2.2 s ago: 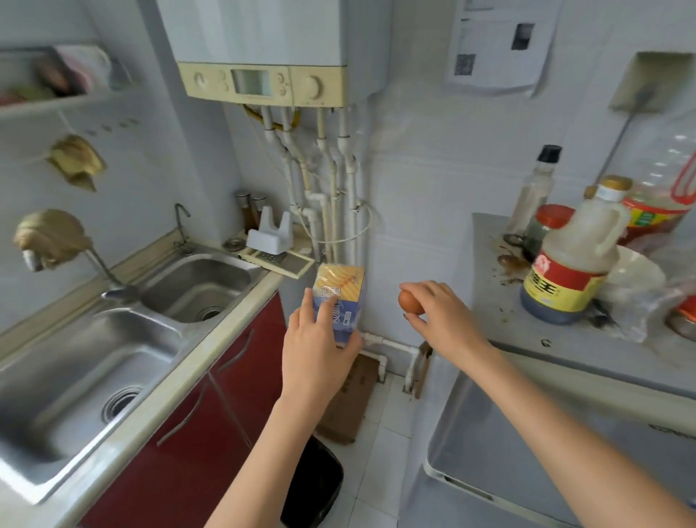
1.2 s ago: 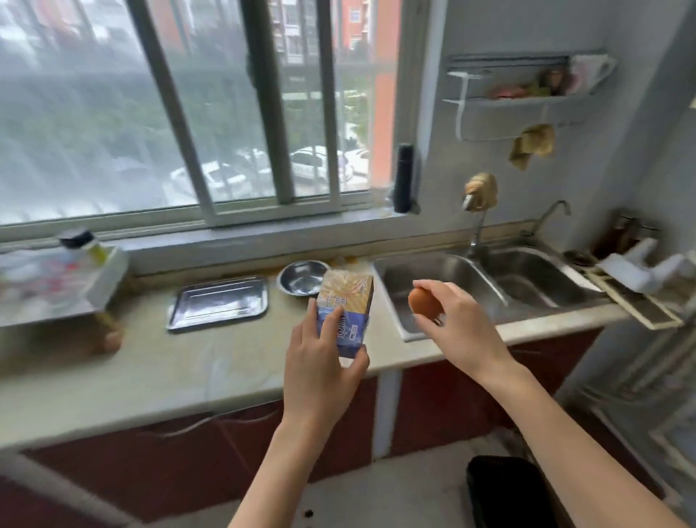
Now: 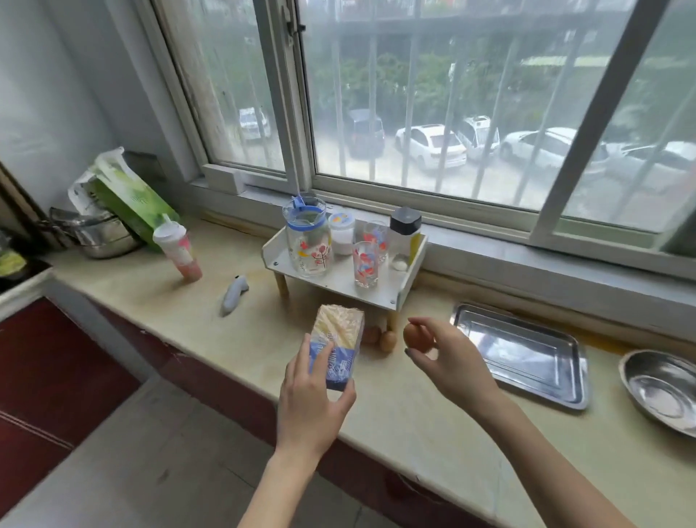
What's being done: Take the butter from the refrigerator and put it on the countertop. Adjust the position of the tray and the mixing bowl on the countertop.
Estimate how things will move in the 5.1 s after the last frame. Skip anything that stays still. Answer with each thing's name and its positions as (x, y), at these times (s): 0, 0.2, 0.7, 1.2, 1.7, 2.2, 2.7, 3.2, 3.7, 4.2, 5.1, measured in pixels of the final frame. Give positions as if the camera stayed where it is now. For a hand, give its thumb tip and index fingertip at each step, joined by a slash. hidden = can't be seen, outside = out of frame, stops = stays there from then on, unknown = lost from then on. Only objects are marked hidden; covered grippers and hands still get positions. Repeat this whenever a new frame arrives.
blue and yellow butter box: (335, 343) (313, 337) (303, 331) (317, 334) (323, 337) (323, 339) (323, 337) (323, 330) stops
brown egg: (418, 336) (393, 325) (358, 330) (352, 336) (353, 338) (353, 338) (352, 335) (350, 330) hidden hidden hidden
left hand: (351, 383)/(331, 343) (323, 363)/(306, 331) (298, 341)/(292, 316) (305, 342)/(306, 319) (314, 348)/(312, 325) (316, 352)/(313, 327) (316, 350)/(312, 327) (318, 340)/(321, 324) (344, 317)/(354, 306) (400, 272)/(414, 255) (495, 264)/(505, 245)
right hand: (410, 352)/(408, 324) (381, 334)/(384, 312) (344, 325)/(349, 314) (336, 335)/(348, 321) (342, 336)/(351, 329) (343, 337)/(353, 324) (340, 333)/(352, 318) (342, 334)/(354, 320) (359, 325)/(372, 310) (419, 292)/(440, 270) (581, 299)/(611, 277)

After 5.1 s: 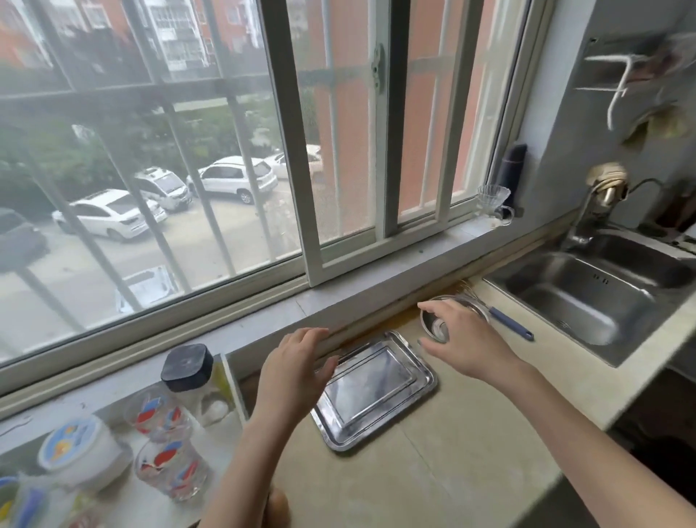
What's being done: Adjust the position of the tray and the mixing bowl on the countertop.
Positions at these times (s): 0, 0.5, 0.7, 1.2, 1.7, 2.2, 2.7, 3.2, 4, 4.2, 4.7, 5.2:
rectangular steel tray: (372, 390) (372, 390) (372, 390) (369, 387) (374, 403) (396, 455) (398, 466) (393, 456) stops
steel mixing bowl: (448, 316) (448, 316) (448, 316) (448, 316) (448, 316) (448, 316) (448, 316) (448, 316) (455, 321) (451, 325) (452, 332) (506, 381)
blue-handled whisk: (499, 315) (499, 315) (499, 315) (499, 315) (499, 315) (499, 315) (499, 315) (499, 315) (499, 315) (497, 313) (497, 316) (553, 356)
left hand: (336, 355)/(327, 328) (333, 363)/(319, 352) (330, 373)/(317, 362) (326, 413)/(312, 409) (323, 436)/(321, 430) (341, 506)/(338, 497) (341, 502)/(331, 502) (374, 426)/(360, 410) (454, 331)/(440, 332) (450, 330)/(434, 335) (440, 338)/(439, 340) (483, 382)/(483, 384)
right hand: (420, 336)/(418, 301) (414, 338)/(410, 318) (410, 341)/(407, 323) (410, 367)/(412, 351) (420, 381)/(420, 370) (446, 425)/(444, 413) (455, 441)/(453, 425) (482, 421)/(485, 401) (524, 319)/(527, 310) (518, 318)/(523, 309) (520, 328)/(519, 326) (582, 376)/(580, 374)

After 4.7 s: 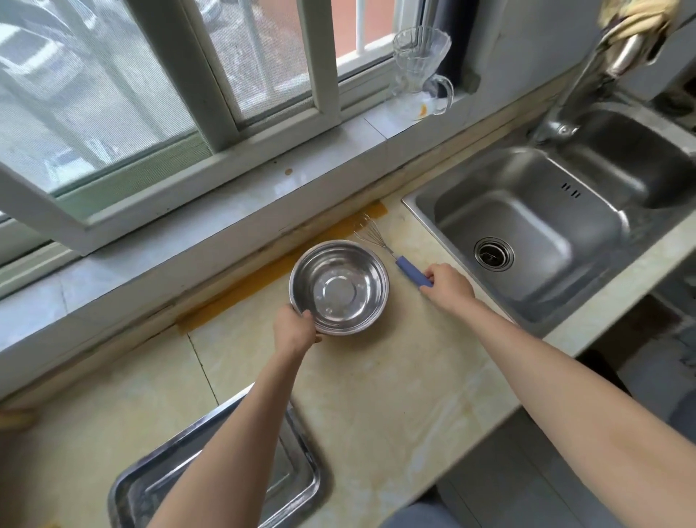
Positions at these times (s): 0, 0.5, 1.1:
steel mixing bowl: (338, 287) (389, 364) (394, 372)
blue-handled whisk: (402, 263) (458, 327) (455, 333)
left hand: (303, 314)/(305, 313) (344, 383)/(344, 385) (353, 389)/(350, 398)
right hand: (425, 287)/(426, 282) (483, 364)/(482, 358) (477, 370)/(478, 359)

